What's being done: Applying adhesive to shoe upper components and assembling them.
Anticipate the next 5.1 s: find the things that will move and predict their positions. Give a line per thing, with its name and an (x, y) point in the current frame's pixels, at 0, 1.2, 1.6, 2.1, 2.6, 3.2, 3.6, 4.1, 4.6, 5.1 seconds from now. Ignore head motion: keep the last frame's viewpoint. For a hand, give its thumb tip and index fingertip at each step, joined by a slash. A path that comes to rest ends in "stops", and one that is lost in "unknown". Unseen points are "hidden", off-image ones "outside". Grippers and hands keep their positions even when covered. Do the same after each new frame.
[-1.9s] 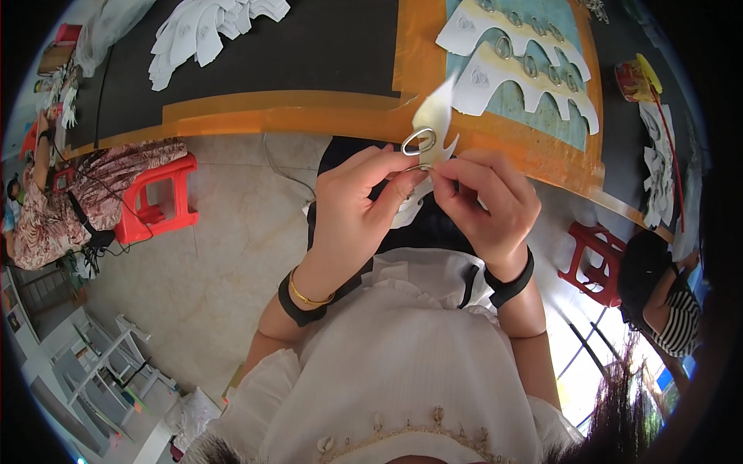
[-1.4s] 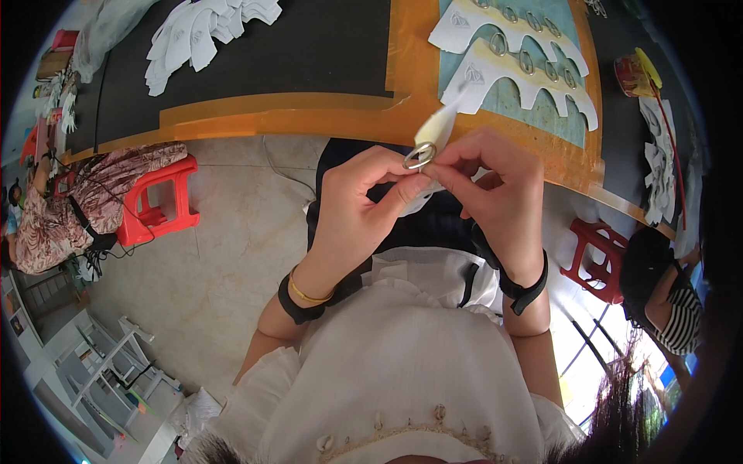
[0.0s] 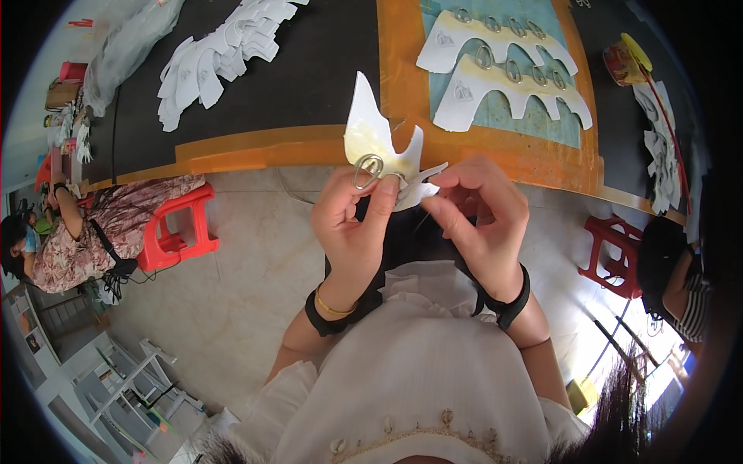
white scalloped shoe upper piece with metal rings: (392, 165) (421, 163) (427, 177) (427, 188) (412, 163) (387, 184) (374, 209) (384, 201) (389, 192) (408, 172)
left hand: (392, 184)/(383, 185) (410, 194)/(399, 189) (415, 203)/(398, 202) (419, 212)/(418, 197) (404, 181)/(405, 172) (396, 218)/(389, 199) (378, 224)/(376, 212) (385, 219)/(381, 197) (398, 218)/(391, 210) (411, 197)/(399, 190)
right hand: (423, 204)/(440, 185) (430, 192)/(440, 185) (435, 196)/(457, 168) (443, 205)/(464, 178) (444, 221)/(478, 187) (418, 222)/(433, 213) (404, 250)/(411, 241) (430, 231)/(429, 224) (414, 221)/(418, 220) (439, 201)/(441, 211)

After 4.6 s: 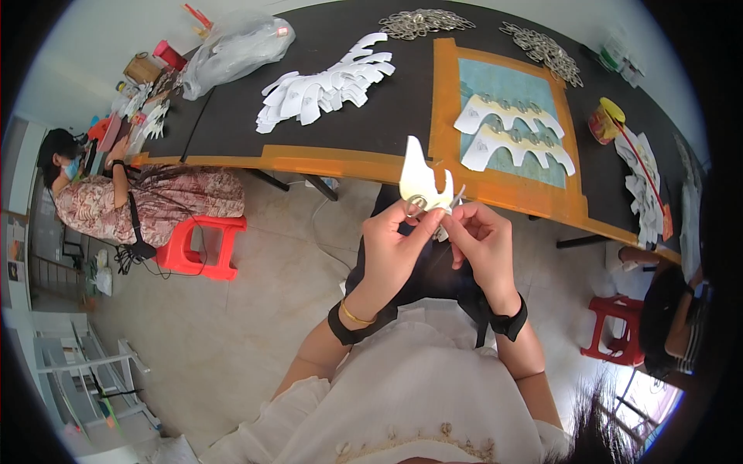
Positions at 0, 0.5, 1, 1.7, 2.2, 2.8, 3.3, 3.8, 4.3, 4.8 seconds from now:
white scalloped shoe upper piece with metal rings: (432, 197) (445, 189) (442, 190) (446, 193) (444, 189) (443, 199) (448, 193) (453, 198) stops
left hand: (437, 213)/(431, 212) (446, 204)/(437, 202) (443, 205)/(437, 196) (441, 196)/(438, 199) (440, 192)/(440, 193) (441, 211)/(434, 210) (435, 190)/(440, 193) (429, 190)/(441, 183) (452, 216)/(451, 206) (453, 215)/(450, 210)
right hand: (446, 220)/(448, 223) (464, 211)/(464, 223) (458, 207)/(461, 210) (459, 210)/(464, 225) (456, 209)/(463, 223) (465, 213)/(466, 202) (458, 223)/(461, 222) (474, 210)/(481, 192) (463, 218)/(473, 210) (457, 221)/(473, 209)

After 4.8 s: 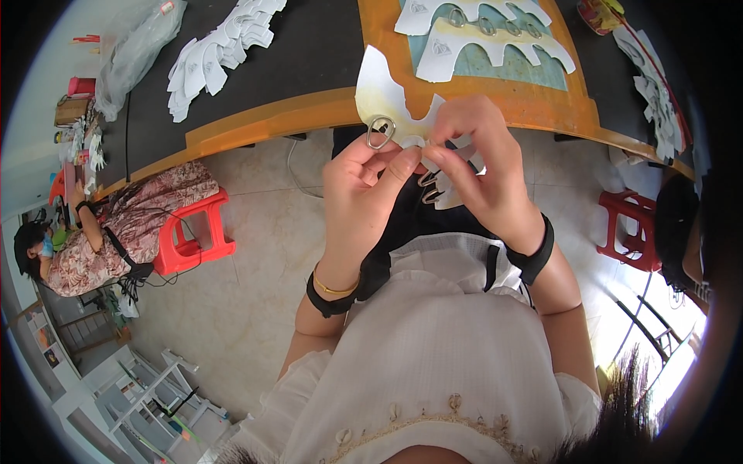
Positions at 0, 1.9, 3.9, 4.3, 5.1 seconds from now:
white scalloped shoe upper piece with metal rings: (412, 132) (405, 145) (430, 134) (444, 126) (442, 126)
right hand: (422, 165)/(441, 145) (413, 184)/(446, 157) (442, 124)/(463, 60) (451, 120)/(491, 65) (430, 142)/(501, 100)

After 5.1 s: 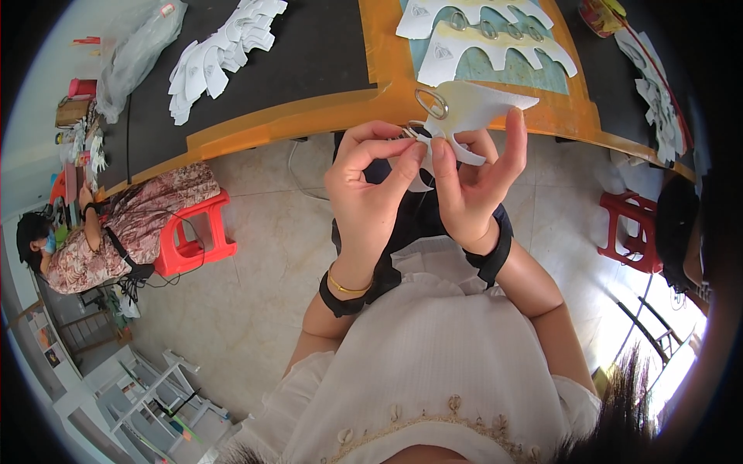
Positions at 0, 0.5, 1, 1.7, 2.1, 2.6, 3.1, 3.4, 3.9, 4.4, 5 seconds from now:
white scalloped shoe upper piece with metal rings: (442, 130) (442, 125) (430, 124) (417, 122) (419, 125) (432, 112) (431, 119) (425, 147) (442, 158) (433, 179) (424, 160)
left hand: (417, 152)/(411, 142) (417, 153)/(408, 148) (412, 154)/(410, 152) (403, 153)/(364, 140) (403, 152)/(370, 143) (421, 160)/(387, 140) (419, 149)/(414, 147) (412, 147)/(412, 146) (390, 132)/(416, 120) (408, 152)/(415, 134) (405, 147)/(404, 133)
right hand: (430, 146)/(502, 104) (426, 148)/(492, 100) (444, 124)/(496, 72) (422, 143)/(463, 62) (423, 144)/(459, 67) (433, 129)/(481, 45) (426, 140)/(474, 60) (437, 135)/(468, 50) (451, 119)/(470, 50) (432, 147)/(448, 68) (459, 154)/(438, 73)

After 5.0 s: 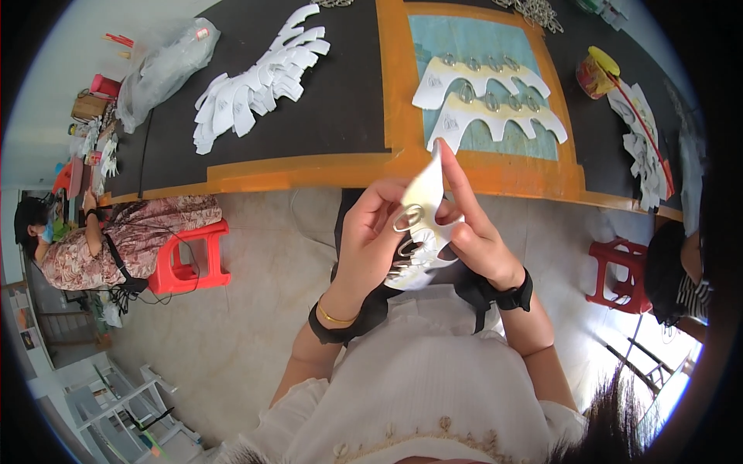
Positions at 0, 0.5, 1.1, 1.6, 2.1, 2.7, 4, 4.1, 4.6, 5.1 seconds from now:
white scalloped shoe upper piece with metal rings: (427, 223) (429, 195) (433, 201) (441, 204) (434, 187) (432, 170) (427, 173) (431, 177) stops
left hand: (412, 211)/(412, 198) (409, 197)/(415, 184) (404, 196)/(414, 188) (404, 197)/(419, 196) (407, 192)/(398, 177) (414, 197)/(394, 189) (415, 194)/(417, 190) (415, 196)/(416, 192) (420, 198)/(416, 194) (420, 202)/(419, 191)
right hand: (457, 221)/(445, 146) (433, 186)/(429, 188) (435, 188)/(437, 194) (440, 189)/(444, 195) (484, 163)/(478, 153) (434, 192)/(436, 188) (433, 195)/(438, 191) (433, 197)/(440, 191) (440, 194)/(449, 188) (440, 195)/(443, 189)

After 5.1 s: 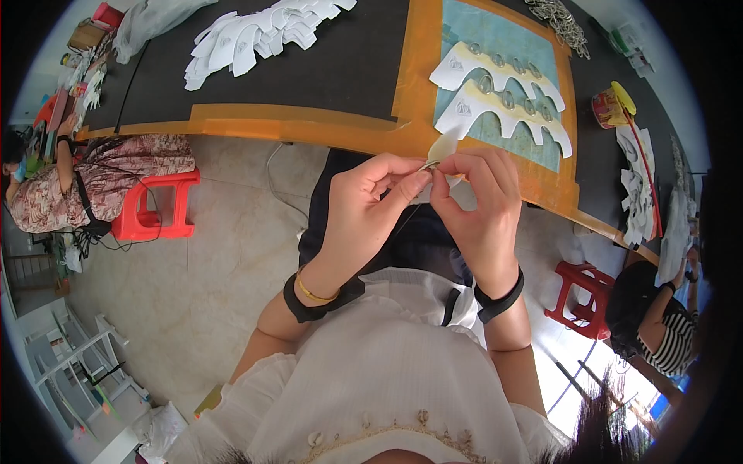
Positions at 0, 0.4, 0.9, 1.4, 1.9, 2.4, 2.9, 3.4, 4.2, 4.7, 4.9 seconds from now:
white scalloped shoe upper piece with metal rings: (439, 158) (434, 194) (433, 190) (438, 177) (435, 191) (424, 170) (432, 172) (432, 176) (441, 186) (436, 187) (450, 186)
left hand: (420, 179)/(420, 167) (416, 166)/(432, 160) (429, 177)/(431, 165) (426, 181)/(424, 165) (426, 195)/(430, 176) (417, 168)/(413, 162) (419, 177)/(415, 171) (426, 183)/(421, 178) (431, 195)/(424, 191) (427, 191)/(423, 191) (434, 187)/(424, 196)
right hand: (443, 176)/(450, 170) (449, 178)/(460, 173) (449, 182)/(459, 175) (445, 180)/(453, 174) (446, 180)/(453, 180) (450, 195)/(473, 184) (432, 183)/(441, 182) (439, 176)/(448, 175) (439, 191)/(457, 157) (440, 195)/(458, 130) (467, 177)/(500, 120)

